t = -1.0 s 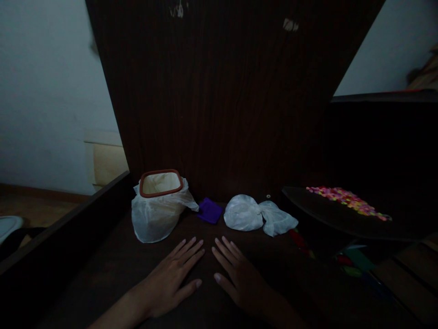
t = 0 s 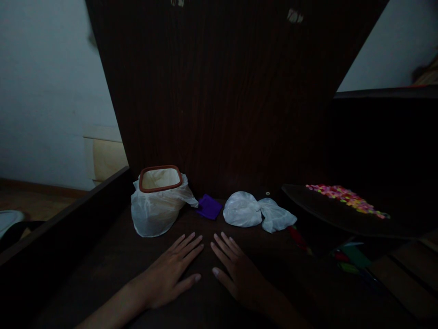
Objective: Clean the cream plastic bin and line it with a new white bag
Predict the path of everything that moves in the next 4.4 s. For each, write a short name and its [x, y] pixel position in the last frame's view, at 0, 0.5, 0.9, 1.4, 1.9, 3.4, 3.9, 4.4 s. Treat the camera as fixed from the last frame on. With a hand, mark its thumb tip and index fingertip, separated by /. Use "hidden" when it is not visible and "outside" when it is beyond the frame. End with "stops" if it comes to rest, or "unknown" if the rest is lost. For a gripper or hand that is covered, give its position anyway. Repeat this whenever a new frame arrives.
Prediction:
cream plastic bin: [161, 198] [161, 198] [161, 198] [164, 201] [177, 219] [223, 271] [220, 267] [218, 263]
brown bin rim ring: [160, 178] [160, 178] [160, 178] [161, 178] [173, 207] [225, 240] [175, 192] [140, 239]
thin white plastic bin liner: [159, 206] [159, 206] [159, 206] [165, 205] [184, 223] [215, 286] [215, 278] [214, 272]
left hand: [198, 278]/[207, 246] [199, 278]/[207, 247] [199, 262]/[209, 248] [159, 197]/[171, 188] [161, 240]/[182, 233] [241, 274]/[245, 272] [181, 227]/[182, 217] [150, 259]/[151, 260]
right hand: [214, 272]/[209, 245] [214, 272]/[209, 245] [215, 271]/[209, 245] [213, 270]/[209, 246] [216, 272]/[223, 221] unknown

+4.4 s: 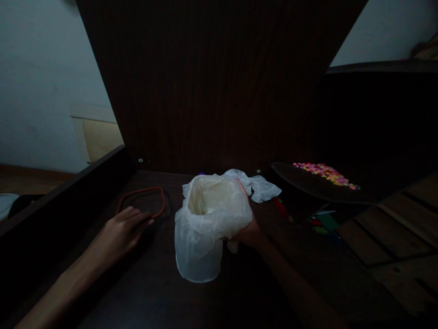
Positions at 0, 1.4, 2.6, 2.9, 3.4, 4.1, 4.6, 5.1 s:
cream plastic bin: [211, 222] hidden [214, 204] stops
brown bin rim ring: [142, 205] [153, 213] stops
thin white plastic bin liner: [207, 227] [211, 208] [206, 134] [204, 137] [198, 136] [192, 136] [164, 166] [165, 167]
left hand: [152, 220]/[153, 223] [216, 208]/[206, 150] [209, 157]/[217, 149] [218, 165]/[226, 160] unknown
right hand: [219, 243]/[233, 179] [226, 156]/[219, 153] [227, 129]/[204, 135] unknown

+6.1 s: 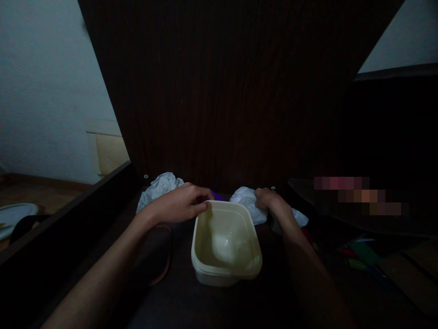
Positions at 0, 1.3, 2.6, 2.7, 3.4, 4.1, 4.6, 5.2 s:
knotted white plastic bag: [252, 205] [228, 229] [228, 235] stops
left hand: [212, 205]/[214, 209] [213, 189]/[219, 192] [216, 217]/[223, 219] [217, 217]/[222, 221] [227, 219]/[232, 210] [225, 216]/[227, 213] [228, 218]/[229, 219] [230, 216]/[226, 220]
right hand: [250, 205]/[254, 201] [227, 236]/[217, 202] [245, 221]/[228, 212] [242, 219]/[229, 211] [230, 213]/[233, 201] [234, 216]/[232, 212] [241, 219]/[244, 215] [234, 218]/[242, 217]

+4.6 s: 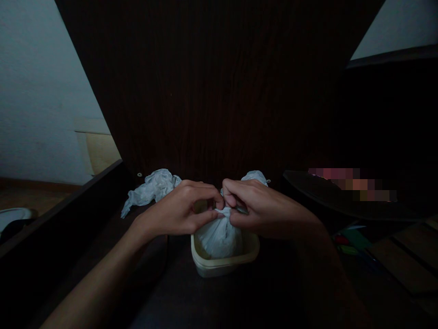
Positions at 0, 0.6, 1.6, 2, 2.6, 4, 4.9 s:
left hand: [221, 212]/[222, 213] [223, 209]/[219, 214] [224, 216]/[219, 223] [223, 214]/[216, 215] [224, 218]/[218, 221] [228, 222]/[229, 216] [222, 218]/[213, 225]
right hand: [234, 212]/[237, 208] [227, 211]/[235, 210] [241, 217]/[241, 211] [237, 218]/[232, 212] [238, 217]/[236, 210] [234, 211]/[232, 205] [243, 212]/[256, 218]

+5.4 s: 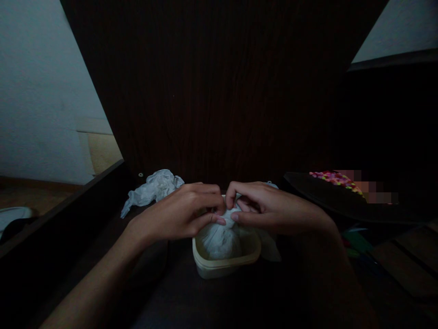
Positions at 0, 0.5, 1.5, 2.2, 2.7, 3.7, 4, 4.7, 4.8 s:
knotted white plastic bag: [223, 236] [223, 236] [228, 233] [230, 233] [237, 236] [234, 233] [230, 229] [231, 219] [231, 218]
left hand: [226, 221]/[222, 222] [226, 223]/[219, 226] [219, 213]/[220, 215] [217, 207]/[217, 212] [218, 214]/[239, 199] [214, 228]/[217, 237] [213, 217]/[216, 216] [218, 215]/[219, 218] [216, 214]/[216, 215]
right hand: [229, 220]/[230, 213] [240, 223]/[251, 229] [231, 214]/[229, 204] [243, 219]/[243, 213] [236, 206]/[243, 196] [236, 214]/[247, 202] [238, 208]/[243, 205] [228, 226]/[229, 234] [230, 229]/[231, 236]

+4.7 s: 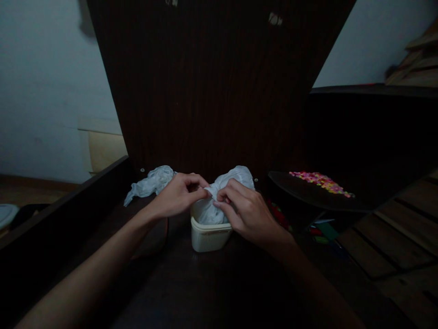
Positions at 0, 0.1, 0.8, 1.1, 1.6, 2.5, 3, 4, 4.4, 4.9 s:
knotted white plastic bag: [220, 196] [220, 195] [215, 193] [215, 193] [215, 193] [212, 201] [210, 203] [212, 206] [219, 201] [216, 204]
left hand: [211, 193]/[211, 196] [209, 192]/[209, 195] [208, 188]/[206, 196] [207, 186]/[204, 195] [209, 186]/[205, 194] [204, 183]/[205, 188] [206, 185]/[204, 191] [200, 186]/[197, 193] [201, 188]/[196, 195] [205, 187]/[195, 199]
right hand: [217, 201]/[218, 205] [219, 202]/[220, 207] [221, 201]/[222, 206] [223, 205]/[227, 207] [221, 202]/[219, 208] [223, 214]/[225, 221] [218, 207]/[220, 215] [232, 215]/[235, 222] [259, 177]/[259, 184] [226, 183]/[228, 185]

